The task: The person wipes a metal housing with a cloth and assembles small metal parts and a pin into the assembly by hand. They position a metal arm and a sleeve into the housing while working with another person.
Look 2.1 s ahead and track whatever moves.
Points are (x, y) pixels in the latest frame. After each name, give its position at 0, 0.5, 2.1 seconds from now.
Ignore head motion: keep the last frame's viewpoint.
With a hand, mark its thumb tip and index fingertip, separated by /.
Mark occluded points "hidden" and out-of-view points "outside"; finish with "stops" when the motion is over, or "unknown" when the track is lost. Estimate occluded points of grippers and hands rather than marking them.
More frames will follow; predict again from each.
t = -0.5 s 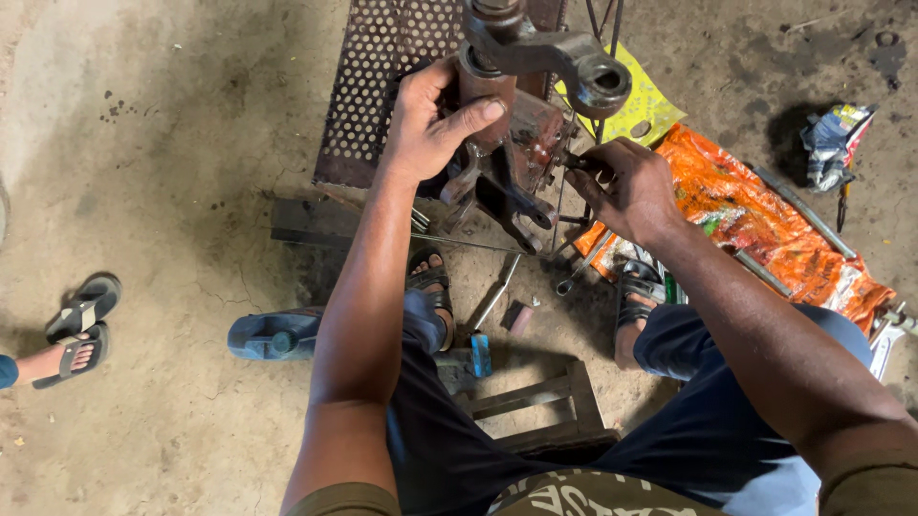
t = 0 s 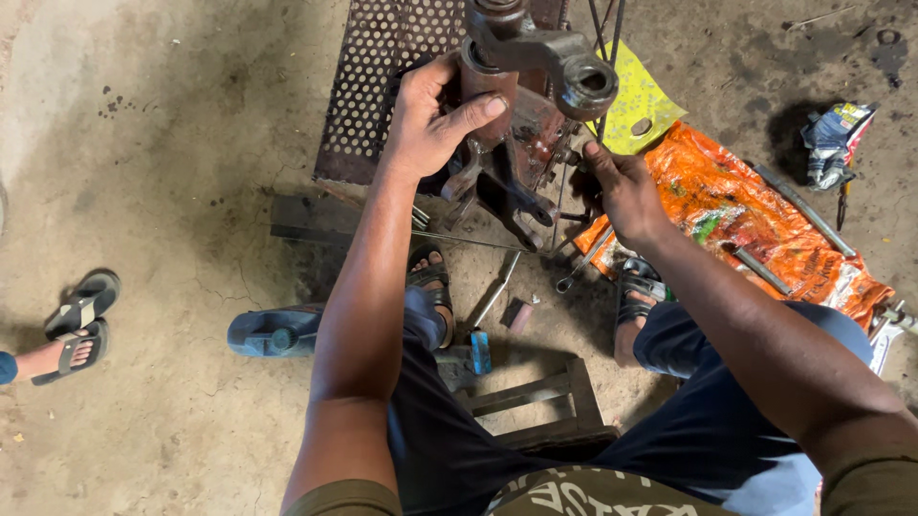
metal vise handle: (585, 169) (579, 150) (576, 161)
dark and pink piece of emery cloth: (516, 315) (516, 315) (520, 276)
left hand: (499, 107)/(498, 75) (497, 106)/(494, 75) (465, 307)/(489, 245)
right hand: (587, 149)/(583, 183) (576, 157)/(577, 176) (708, 144)/(633, 138)

